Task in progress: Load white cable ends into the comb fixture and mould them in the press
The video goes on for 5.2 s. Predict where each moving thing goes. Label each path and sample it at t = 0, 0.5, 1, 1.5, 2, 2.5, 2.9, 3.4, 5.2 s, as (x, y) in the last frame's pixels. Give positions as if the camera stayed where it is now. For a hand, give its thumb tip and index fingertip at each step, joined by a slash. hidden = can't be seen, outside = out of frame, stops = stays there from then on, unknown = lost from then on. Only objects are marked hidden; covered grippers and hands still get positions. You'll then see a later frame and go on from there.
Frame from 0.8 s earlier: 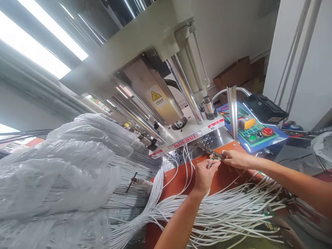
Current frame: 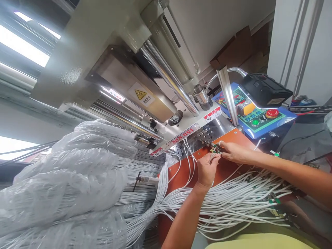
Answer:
small bunch of white cables: (212, 157) (215, 157) (215, 158) (215, 158) (214, 156) (206, 149) (204, 162) (207, 165) (202, 165)
left hand: (219, 157)/(221, 156) (219, 158)/(221, 159) (219, 157)/(221, 158) (220, 157)/(222, 158) (220, 156)/(221, 154) (210, 140)/(211, 142) (209, 148)/(209, 148) (211, 154)/(214, 153) (203, 147)/(203, 150)

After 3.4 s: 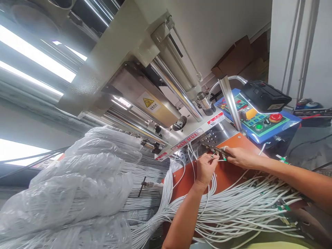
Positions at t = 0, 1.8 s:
left hand: (216, 158)/(219, 157) (207, 151)/(208, 154)

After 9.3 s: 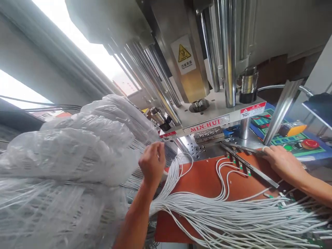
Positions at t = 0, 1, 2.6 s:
metal comb fixture: (249, 167) (230, 162) hidden
small bunch of white cables: (223, 168) (218, 173) (204, 147)
left hand: (166, 146)/(165, 146) (221, 166)/(218, 157) unknown
right hand: (263, 154)/(264, 157) (248, 166)/(241, 164) (218, 129)/(216, 131)

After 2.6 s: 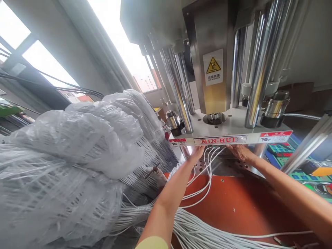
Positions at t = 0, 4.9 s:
small bunch of white cables: (209, 160) (211, 170)
large bundle of white cables: (213, 235) (227, 225)
right hand: (229, 146)/(225, 147) (239, 210)/(228, 197)

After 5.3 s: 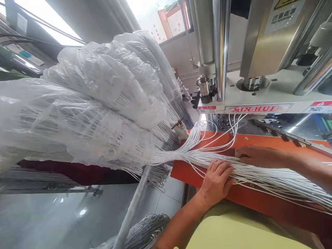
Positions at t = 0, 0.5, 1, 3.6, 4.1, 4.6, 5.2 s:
small bunch of white cables: hidden hidden (229, 152) (296, 183) (284, 179) (287, 179) (278, 174)
large bundle of white cables: (241, 174) (244, 171) (320, 189) stops
left hand: (235, 181)/(235, 170) (230, 177)/(234, 171) (232, 159)/(232, 158) (323, 172)/(313, 188) (301, 160)/(296, 173) (314, 162)/(308, 174) (301, 173)/(294, 157)
right hand: (243, 158)/(245, 164) (243, 153)/(230, 149) (246, 158)/(229, 149) (329, 168)/(300, 151) (310, 170)/(284, 152) (328, 176)/(301, 149) (294, 166)/(291, 169)

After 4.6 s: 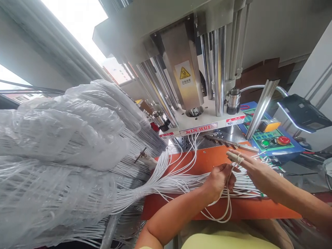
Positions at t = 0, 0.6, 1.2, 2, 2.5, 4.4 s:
metal comb fixture: (231, 144) (231, 144) (231, 144) (231, 144) (223, 146) hidden
small bunch of white cables: (228, 181) (225, 179) (217, 168) (211, 160) (215, 161) (211, 161)
left hand: (232, 163)/(238, 173) (236, 173)/(232, 161) (227, 158)/(224, 161) (220, 155)/(220, 156) (225, 158)/(226, 158) (215, 147)/(214, 148)
right hand: (249, 169)/(227, 155) (229, 169)/(230, 171) (231, 159)/(227, 151) (239, 160)/(235, 159) (235, 156)/(232, 153) unknown

